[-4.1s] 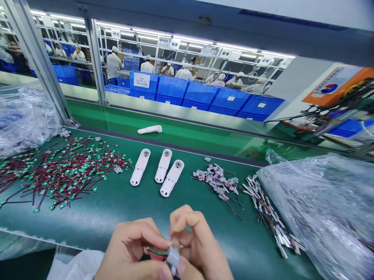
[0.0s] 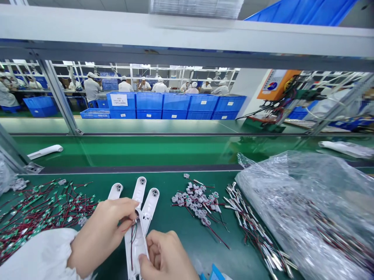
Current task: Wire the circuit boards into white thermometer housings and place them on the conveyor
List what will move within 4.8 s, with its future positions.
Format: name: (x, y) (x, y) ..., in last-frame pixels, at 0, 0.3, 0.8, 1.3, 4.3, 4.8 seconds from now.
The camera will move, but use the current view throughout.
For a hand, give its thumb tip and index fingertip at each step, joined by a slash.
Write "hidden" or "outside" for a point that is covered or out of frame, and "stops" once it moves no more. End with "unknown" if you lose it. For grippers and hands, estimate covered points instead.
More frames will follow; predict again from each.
white thermometer housing: (136, 247) (145, 244) (149, 247) (142, 256) (151, 158) (159, 156)
wired circuit board with grey holder: (136, 215) (145, 210) (138, 215) (139, 213) hidden hidden
left hand: (128, 214)/(133, 227) (141, 202)/(146, 212) (138, 211)/(135, 216) (137, 210)/(140, 215) (152, 157)/(151, 157) (158, 156)/(156, 154)
right hand: (146, 259)/(151, 260) (149, 249)/(154, 255) (151, 245)/(149, 253) (149, 253)/(155, 261) unknown

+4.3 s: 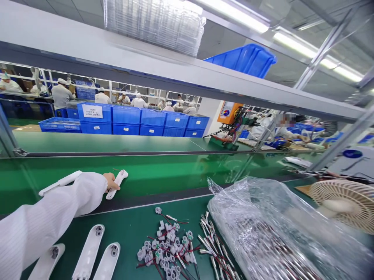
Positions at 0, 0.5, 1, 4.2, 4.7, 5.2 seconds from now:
white thermometer housing: (117, 184) (127, 180) (135, 180) (187, 211) stops
small metal tube with wires: hidden hidden (210, 249) hidden outside outside
left hand: (118, 184)/(117, 183) (126, 181)/(124, 179) (129, 184)/(127, 182) outside outside outside

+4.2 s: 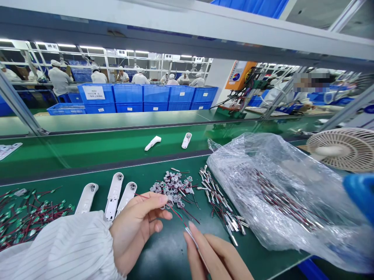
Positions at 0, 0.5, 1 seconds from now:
wired circuit board with grey holder: (163, 204) (169, 208) (173, 210)
small metal tube with wires: hidden (177, 213) (181, 220)
left hand: (167, 195)/(166, 198) (172, 198)/(170, 202) (176, 204)/(172, 211)

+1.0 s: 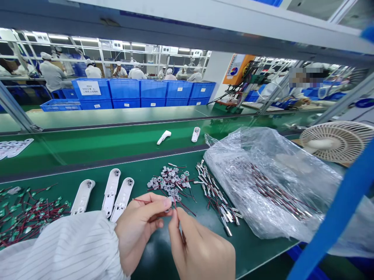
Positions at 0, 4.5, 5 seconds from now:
wired circuit board with grey holder: (169, 204) hidden outside

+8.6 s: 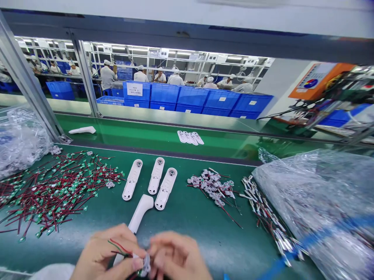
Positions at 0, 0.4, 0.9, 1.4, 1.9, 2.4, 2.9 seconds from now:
white thermometer housing: (165, 189) (165, 189) (166, 192) (166, 193) (165, 193) (166, 193) (176, 189)
wired circuit board with grey holder: (145, 264) (173, 169) (174, 174) (172, 174) (172, 174) (171, 173) (182, 169)
right hand: (158, 242)/(153, 233) (175, 182)/(176, 191) (171, 184)/(171, 194) (172, 186)/(171, 192) (171, 186)/(169, 191) (171, 186)/(169, 191) (179, 178)/(178, 187)

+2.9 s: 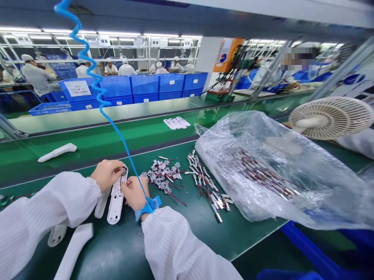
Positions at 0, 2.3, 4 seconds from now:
white thermometer housing: (117, 196) (148, 130) (148, 130)
wired circuit board with grey holder: hidden (137, 169) (146, 208)
small metal tube with wires: hidden (174, 192) (156, 207)
left hand: (123, 169)/(121, 175) (137, 172)/(137, 170) (144, 210)/(148, 202)
right hand: (122, 181)/(122, 191) (177, 193)/(169, 197) (166, 202)/(154, 207)

